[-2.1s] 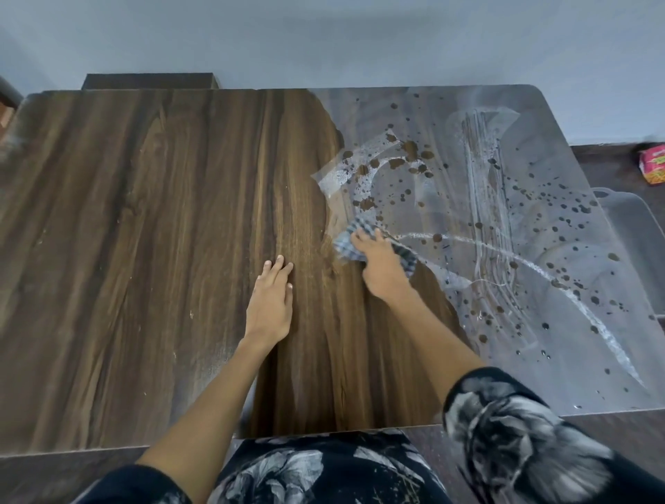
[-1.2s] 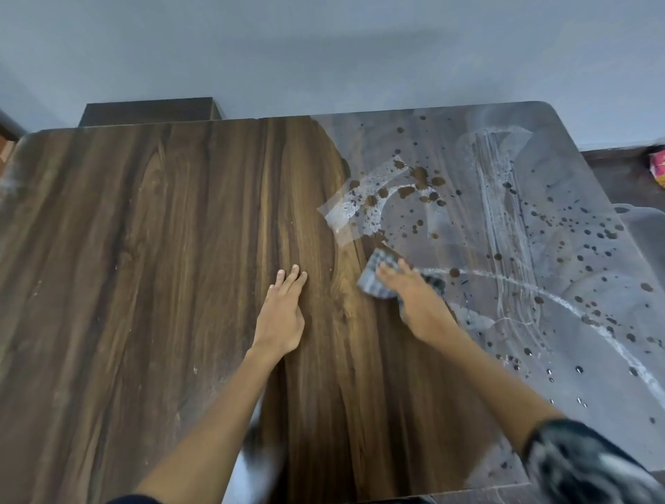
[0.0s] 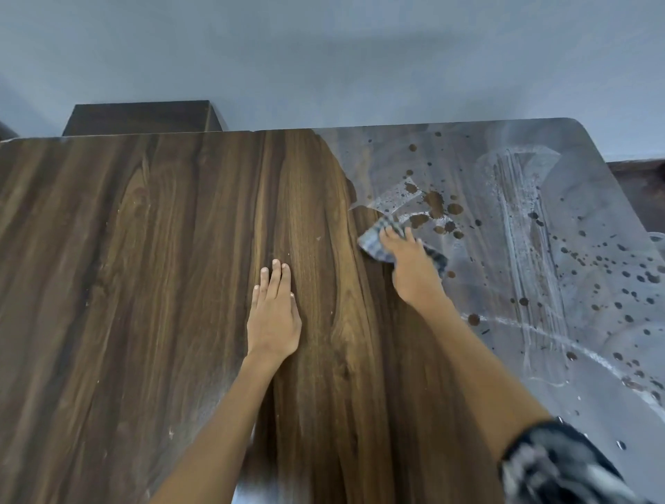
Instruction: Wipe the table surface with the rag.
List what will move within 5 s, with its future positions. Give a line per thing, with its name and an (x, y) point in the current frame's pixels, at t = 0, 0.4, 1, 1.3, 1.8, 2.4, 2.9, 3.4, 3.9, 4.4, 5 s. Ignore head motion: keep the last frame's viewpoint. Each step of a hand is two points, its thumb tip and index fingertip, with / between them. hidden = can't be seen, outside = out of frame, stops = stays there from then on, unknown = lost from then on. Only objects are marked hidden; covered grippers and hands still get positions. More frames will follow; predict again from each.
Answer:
checkered rag: (399, 245) (359, 281) (381, 218) (348, 172) (350, 142) (326, 138) (378, 129) (427, 130) (457, 139) (444, 184) (464, 230)
left hand: (287, 290)/(280, 261) (285, 269)/(279, 239) (290, 230)/(284, 206) (296, 213)/(292, 191) (300, 190)/(296, 172) (299, 188)/(295, 173) (298, 189)/(296, 177) (300, 190)/(296, 178) (300, 191)/(296, 180) (300, 190)/(296, 180) (311, 263)/(307, 247)
right hand: (405, 259)/(386, 220) (370, 292)/(335, 262) (391, 230)/(370, 195) (353, 185)/(333, 154) (348, 154)/(335, 123) (325, 148)/(309, 121) (373, 138)/(362, 112) (423, 134)/(413, 111) (458, 151)/(443, 124) (452, 196)/(434, 164) (472, 243)/(446, 215)

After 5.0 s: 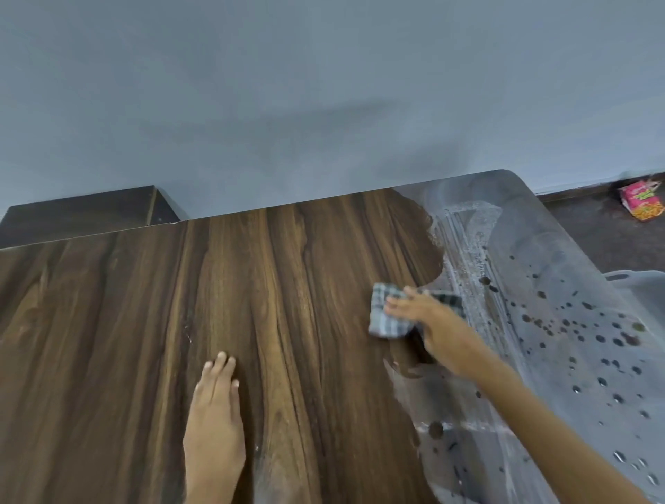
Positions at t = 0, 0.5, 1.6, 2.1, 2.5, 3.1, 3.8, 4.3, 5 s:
checkered rag: (410, 310) (417, 384) outside outside outside outside outside outside outside
left hand: (232, 380)/(230, 356) (236, 435)/(235, 406) outside outside outside outside outside outside outside
right hand: (423, 324)/(388, 296) (430, 395)/(391, 361) outside outside outside outside outside outside outside

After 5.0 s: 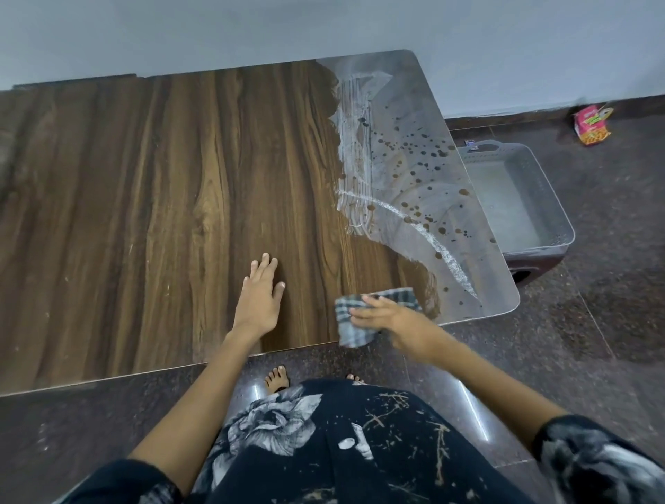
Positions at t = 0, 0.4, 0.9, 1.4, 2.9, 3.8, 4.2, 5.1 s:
checkered rag: (374, 314) (345, 289) (360, 216) (385, 221) (330, 199) (363, 125) (354, 146) (329, 115)
left hand: (279, 280)/(271, 256) (278, 280)/(270, 257) (281, 268)/(272, 245) (272, 246)/(271, 227) (279, 208)/(275, 190) (290, 155)/(285, 139) (290, 145)/(286, 129) (289, 126)/(286, 110)
right hand: (394, 323)/(352, 307) (368, 301)/(322, 284) (364, 231)/(343, 206) (387, 230)/(369, 204) (342, 212)/(310, 186) (369, 136)/(351, 114) (366, 156)/(342, 128) (335, 125)/(314, 102)

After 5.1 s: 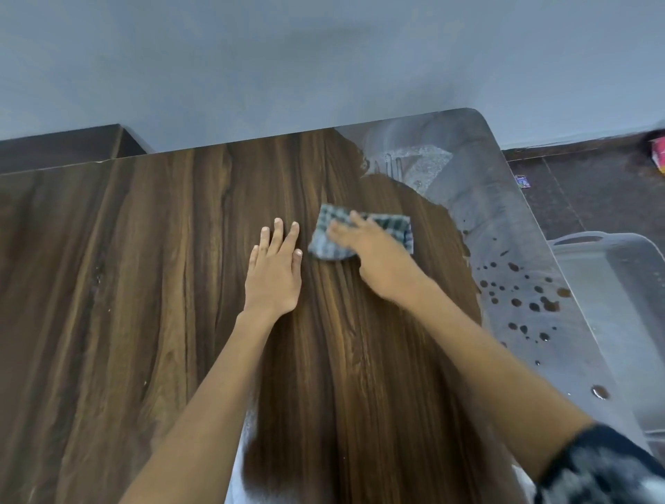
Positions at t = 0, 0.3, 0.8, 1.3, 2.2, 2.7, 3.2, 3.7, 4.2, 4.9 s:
checkered rag: (359, 233) (405, 196) (395, 185) (385, 176) (357, 164) (375, 149) (404, 145) (420, 130) (432, 176) (430, 334)
left hand: (295, 248)/(291, 219) (299, 239)/(294, 211) (299, 213)/(297, 187) (297, 203)/(293, 176) (299, 198)/(294, 175) (301, 201)/(296, 180) (300, 202)/(296, 181) (300, 203)/(295, 182) (305, 232)/(312, 198) (322, 332)/(334, 278)
right hand: (368, 247)/(334, 213) (406, 211)/(388, 171) (400, 197)/(380, 160) (393, 188)/(368, 152) (367, 178)/(336, 146) (382, 165)/(356, 134) (407, 160)/(387, 130) (415, 145)/(401, 109) (430, 195)/(417, 150) (434, 368)/(403, 320)

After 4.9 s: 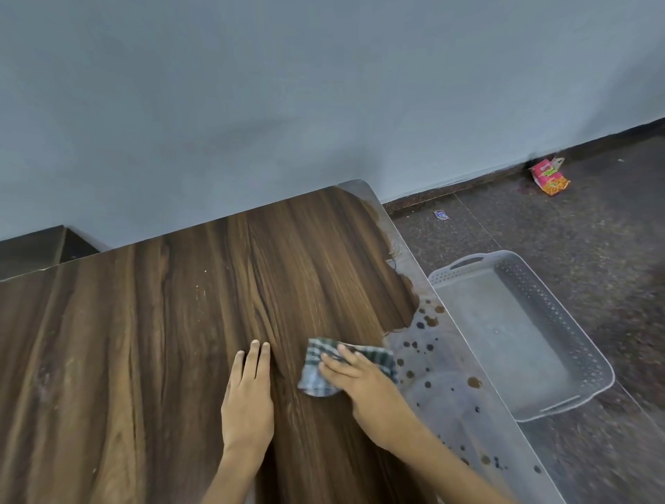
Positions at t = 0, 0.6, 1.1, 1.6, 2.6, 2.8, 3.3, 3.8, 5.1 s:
checkered rag: (344, 366) (388, 396) (400, 452) outside outside outside outside outside (468, 389)
left hand: (256, 384)/(260, 335) (265, 404)/(262, 370) (276, 433)/(269, 398) (284, 475)/(276, 434) outside outside outside outside/(370, 483) (414, 460)/(397, 422)
right hand: (352, 394)/(319, 359) (403, 419)/(370, 384) (417, 475)/(379, 441) outside/(377, 497) outside outside/(471, 503) outside outside (482, 412)/(443, 374)

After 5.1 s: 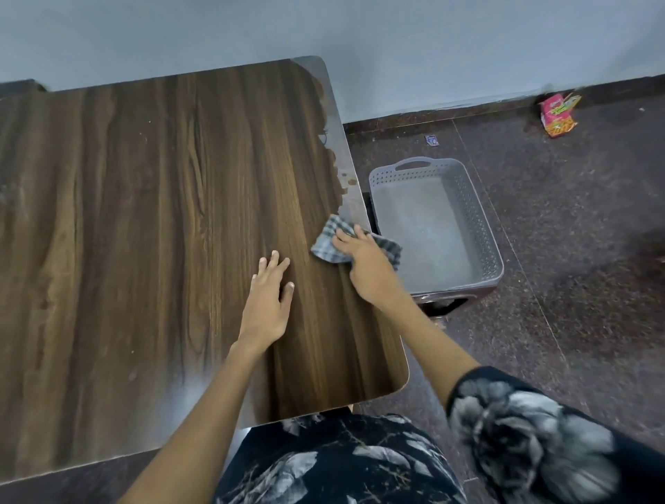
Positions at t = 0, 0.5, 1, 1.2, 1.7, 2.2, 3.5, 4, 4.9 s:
checkered rag: (353, 243) (352, 208) (354, 196) (318, 200) (329, 142) (331, 120) (304, 89) (277, 72) (279, 185)
left hand: (289, 279)/(285, 255) (270, 258)/(269, 234) (265, 244)/(266, 221) (267, 236)/(266, 213) (271, 208)/(265, 186) (274, 172)/(269, 151) (278, 111)/(266, 92) (279, 112)/(254, 90) (228, 218)/(194, 199)
right hand: (360, 261)/(336, 229) (358, 226)/(338, 200) (359, 213)/(345, 191) (322, 217)/(302, 189) (331, 158)/(316, 131) (328, 132)/(317, 106) (304, 98)/(292, 72) (275, 79)/(261, 56) (282, 207)/(260, 196)

